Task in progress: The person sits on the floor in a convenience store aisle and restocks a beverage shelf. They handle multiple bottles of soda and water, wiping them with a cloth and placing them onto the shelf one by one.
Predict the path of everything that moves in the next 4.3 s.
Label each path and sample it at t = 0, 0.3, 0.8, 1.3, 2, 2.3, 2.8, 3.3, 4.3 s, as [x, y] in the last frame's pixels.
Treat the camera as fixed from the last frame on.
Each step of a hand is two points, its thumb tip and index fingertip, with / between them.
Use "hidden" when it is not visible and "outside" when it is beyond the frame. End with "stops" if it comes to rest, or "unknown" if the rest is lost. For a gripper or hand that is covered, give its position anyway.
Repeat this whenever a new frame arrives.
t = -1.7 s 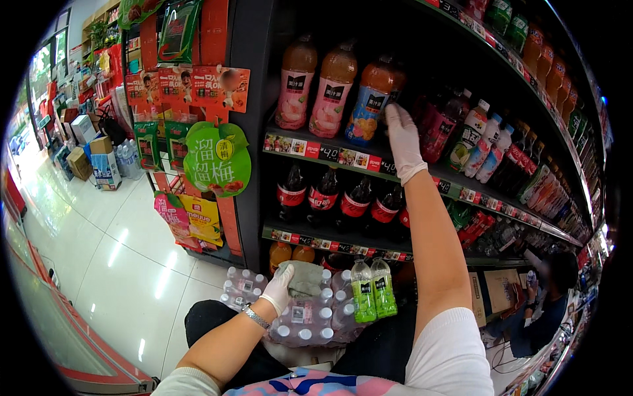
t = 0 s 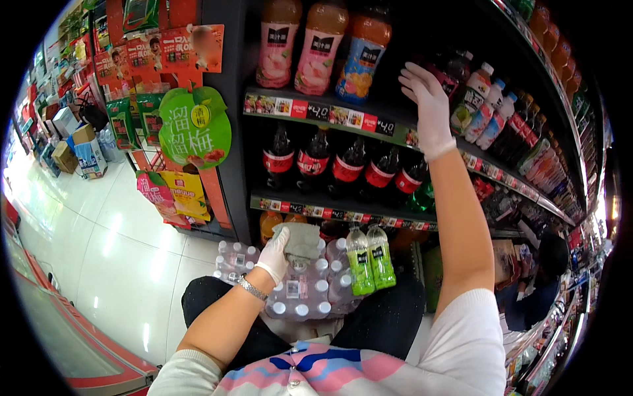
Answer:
green-label juice bottle: [381, 257] [381, 257] [381, 257] [385, 253] [436, 218] [436, 79] [405, 71] [397, 68] [393, 64]
grey wiping cloth: [301, 241] [306, 245] [287, 241] [296, 243] [301, 241] [298, 236] stops
left hand: [285, 230]/[298, 230] [291, 232]/[302, 230] [273, 233]/[277, 228] [281, 235]/[289, 232] [284, 231]/[293, 227] [279, 226]/[288, 223] stops
right hand: [410, 84]/[405, 70] [374, 235]/[372, 221] [389, 260]/[399, 248] [373, 264]/[385, 254] [413, 237]/[423, 209] [417, 96]/[429, 77] [395, 89]/[405, 73] [383, 95]/[391, 83] [348, 272]/[368, 253]

